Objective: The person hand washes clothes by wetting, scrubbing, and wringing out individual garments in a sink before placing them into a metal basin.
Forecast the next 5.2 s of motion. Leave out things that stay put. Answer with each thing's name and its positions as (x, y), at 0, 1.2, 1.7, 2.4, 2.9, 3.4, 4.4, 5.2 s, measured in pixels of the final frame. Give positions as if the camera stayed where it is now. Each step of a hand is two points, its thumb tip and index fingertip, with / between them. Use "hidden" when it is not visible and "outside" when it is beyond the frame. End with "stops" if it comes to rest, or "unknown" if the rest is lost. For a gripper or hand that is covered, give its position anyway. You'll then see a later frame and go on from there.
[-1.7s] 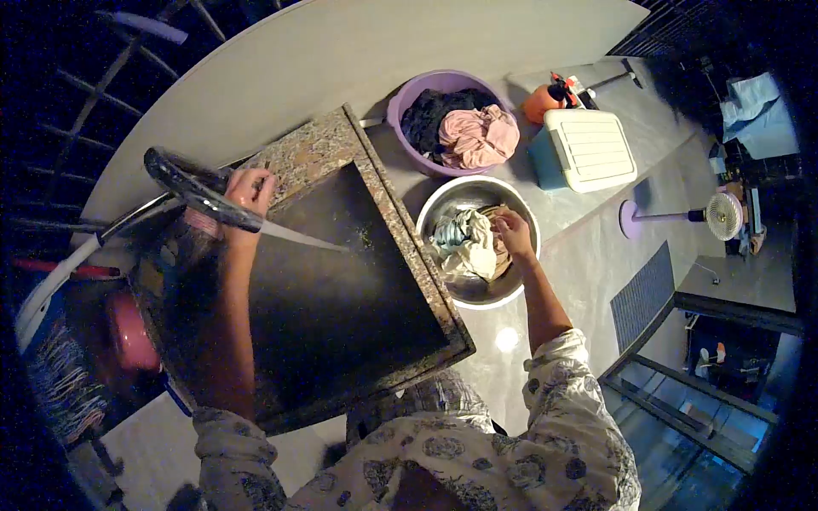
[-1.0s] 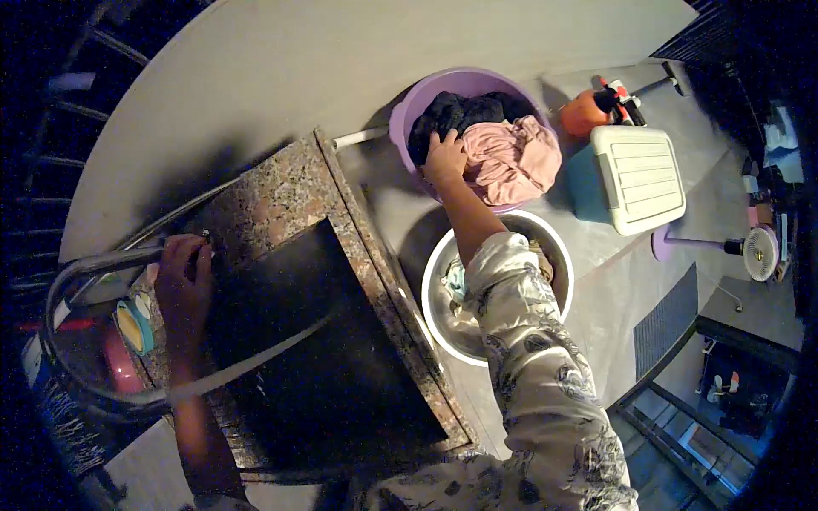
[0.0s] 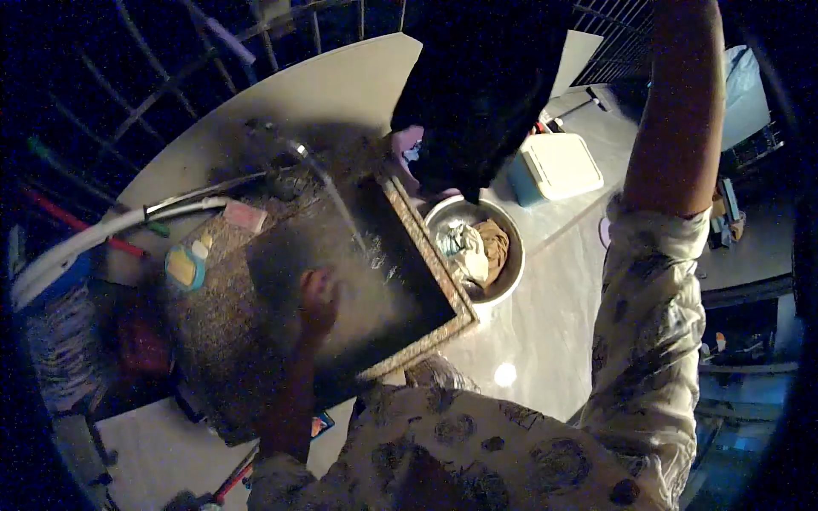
black garment: (479, 89) (306, 297) (310, 308) (219, 349) (223, 320) (231, 309) (296, 283) (284, 308)
left hand: (352, 287)/(341, 267) (310, 324)/(301, 320) (310, 319)/(308, 320) (180, 280)/(174, 260) (201, 298)/(191, 291) (240, 282)/(238, 261) (315, 316)/(305, 308) (288, 313)/(303, 316)

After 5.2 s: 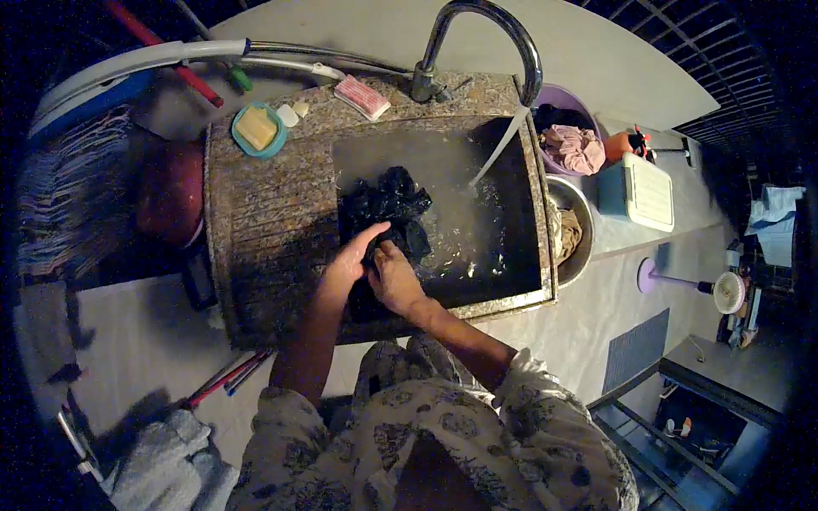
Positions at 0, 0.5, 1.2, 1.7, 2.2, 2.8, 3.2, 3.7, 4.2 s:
black garment: (387, 215) (372, 222) (341, 236) (320, 257) (260, 255) (285, 252) (276, 251) (281, 264) (275, 271)
left hand: (380, 222)/(391, 230) (351, 245)/(358, 238) (291, 286)/(288, 273) (275, 312)/(264, 307) (243, 258)/(216, 241) (277, 226)/(272, 221) (271, 250)/(262, 242) (270, 267)/(256, 260) (265, 282)/(253, 274)
right hand: (372, 272)/(375, 253) (417, 189)/(374, 191) (381, 193)/(409, 166) (369, 174)/(358, 176) (270, 238)/(275, 231) (277, 217)/(286, 212) (279, 249)/(284, 239) (285, 269)/(284, 253) (283, 290)/(278, 266)

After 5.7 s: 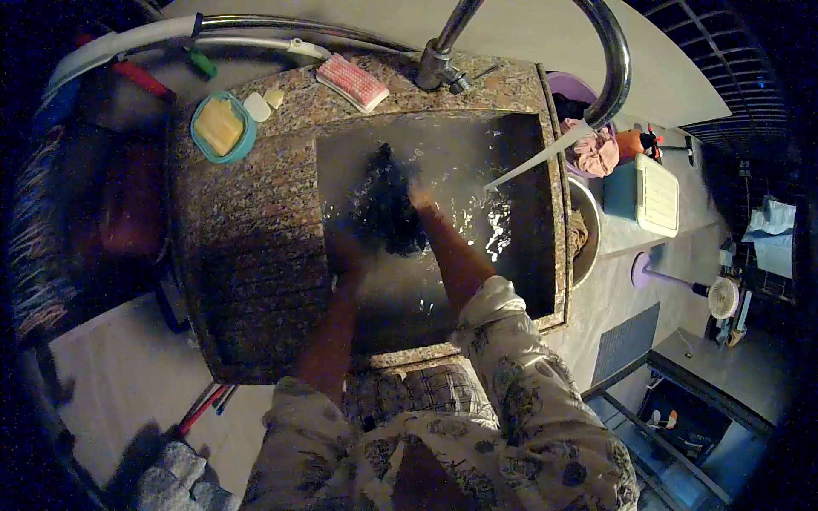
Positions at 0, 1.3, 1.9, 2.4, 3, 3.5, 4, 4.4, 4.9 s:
black garment: (387, 207) (236, 252) (250, 259) (253, 274) (264, 265) (266, 263) (346, 232) (368, 217) (381, 214)
left hand: (368, 233)/(369, 231) (201, 240)/(219, 218) (238, 258)/(226, 249) (235, 285)/(232, 277) (250, 269)/(245, 265) (255, 282)/(252, 276) (293, 216)/(298, 214) (377, 215)/(356, 195) (379, 218)/(363, 208)
right hand: (408, 194)/(415, 191) (228, 240)/(216, 225) (248, 268)/(248, 244) (259, 281)/(262, 263) (259, 262)/(268, 250) (270, 277)/(270, 261) (375, 194)/(389, 184) (391, 234)/(398, 194) (394, 218)/(391, 194)

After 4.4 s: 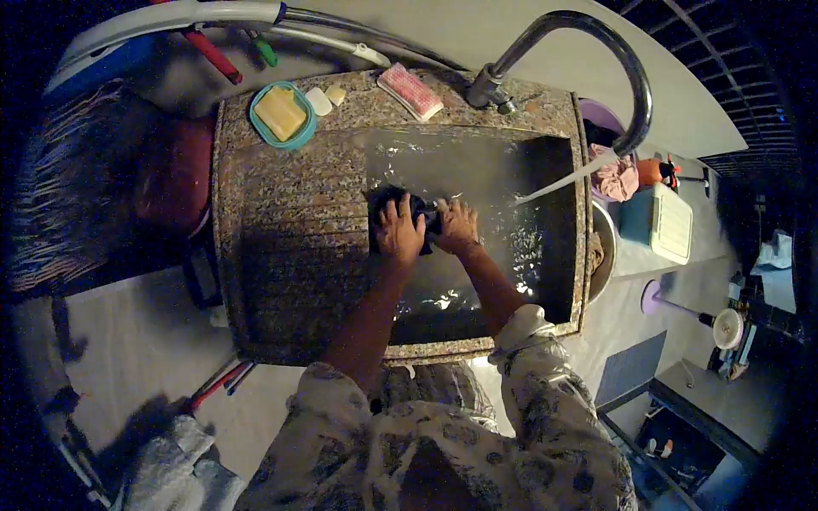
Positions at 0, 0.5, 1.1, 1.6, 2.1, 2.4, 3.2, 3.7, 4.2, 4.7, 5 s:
black garment: (409, 217) (418, 217) (430, 215) (422, 227) (418, 223) (435, 220) (293, 272) (305, 250) (306, 251) (308, 249) (298, 274)
left hand: (419, 216)/(402, 196) (416, 220)/(401, 210) (405, 217)/(380, 206) (413, 245)/(386, 230) (404, 217)/(392, 216) (389, 221)/(409, 223) (279, 243)/(271, 226) (294, 230)/(282, 221) (295, 243)/(288, 239) (300, 257)/(295, 252) (291, 283)/(284, 268)
right hand: (428, 235)/(438, 200) (429, 221)/(429, 199) (507, 107)/(526, 98) (452, 180)/(474, 152) (429, 203)/(442, 188) (458, 185)/(452, 190) (339, 259)/(339, 249) (289, 226)/(300, 220) (299, 237)/(311, 223) (306, 245)/(311, 229) (308, 282)/(305, 263)

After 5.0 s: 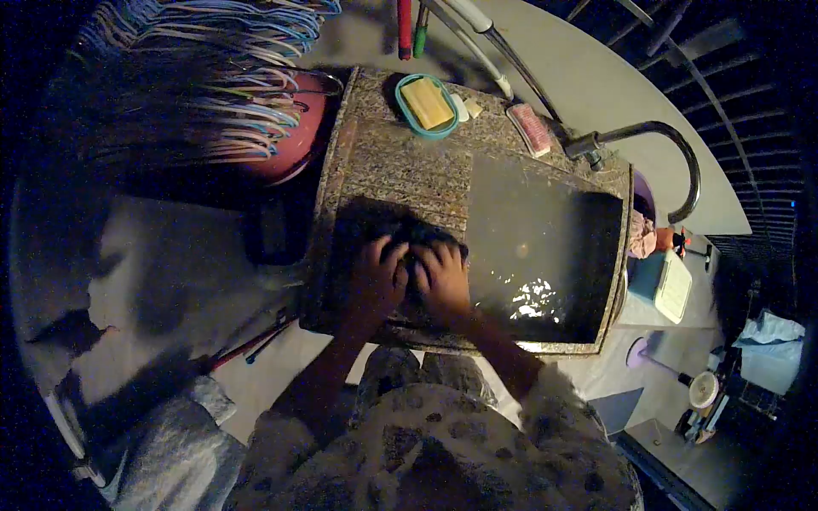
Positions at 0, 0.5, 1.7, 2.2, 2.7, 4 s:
black garment: (412, 252) (418, 234) (490, 226) (520, 228) (517, 237) (511, 233)
left hand: (402, 258)/(398, 243) (402, 207)/(396, 202) (475, 221)/(467, 217) (505, 212)/(513, 219) (494, 238)/(470, 227) (484, 187)/(504, 196)
right hand: (419, 261)/(419, 244) (421, 216)/(428, 209) (509, 232)/(514, 218) (513, 259)/(523, 257) (550, 229)/(549, 234) (524, 253)/(532, 222)

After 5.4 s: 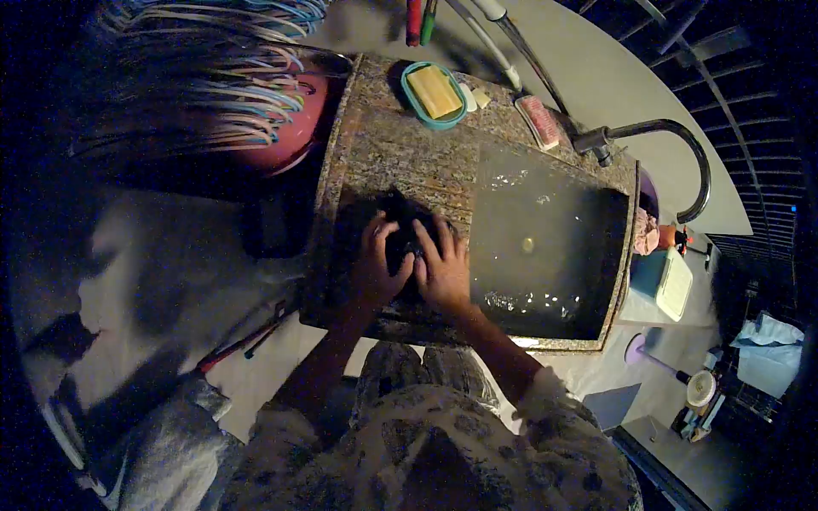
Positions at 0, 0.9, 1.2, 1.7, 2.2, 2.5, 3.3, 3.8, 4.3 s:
black garment: (405, 240) (412, 225) (416, 254) (485, 211) (537, 233) (513, 224) (535, 231) (600, 248) (550, 236)
left hand: (406, 246)/(397, 243) (403, 205)/(396, 204) (409, 255)/(397, 246) (433, 225)/(417, 222) (522, 226)/(506, 222) (505, 230)/(484, 226) (511, 198)/(486, 196) (643, 178)/(607, 147) (556, 215)/(539, 191)
right hand: (417, 253)/(425, 223) (416, 210)/(421, 206) (422, 257)/(423, 244) (539, 211)/(521, 199) (542, 250)/(565, 220) (516, 242)/(531, 210) (579, 239)/(572, 225) (669, 271)/(669, 258) (570, 243)/(580, 225)

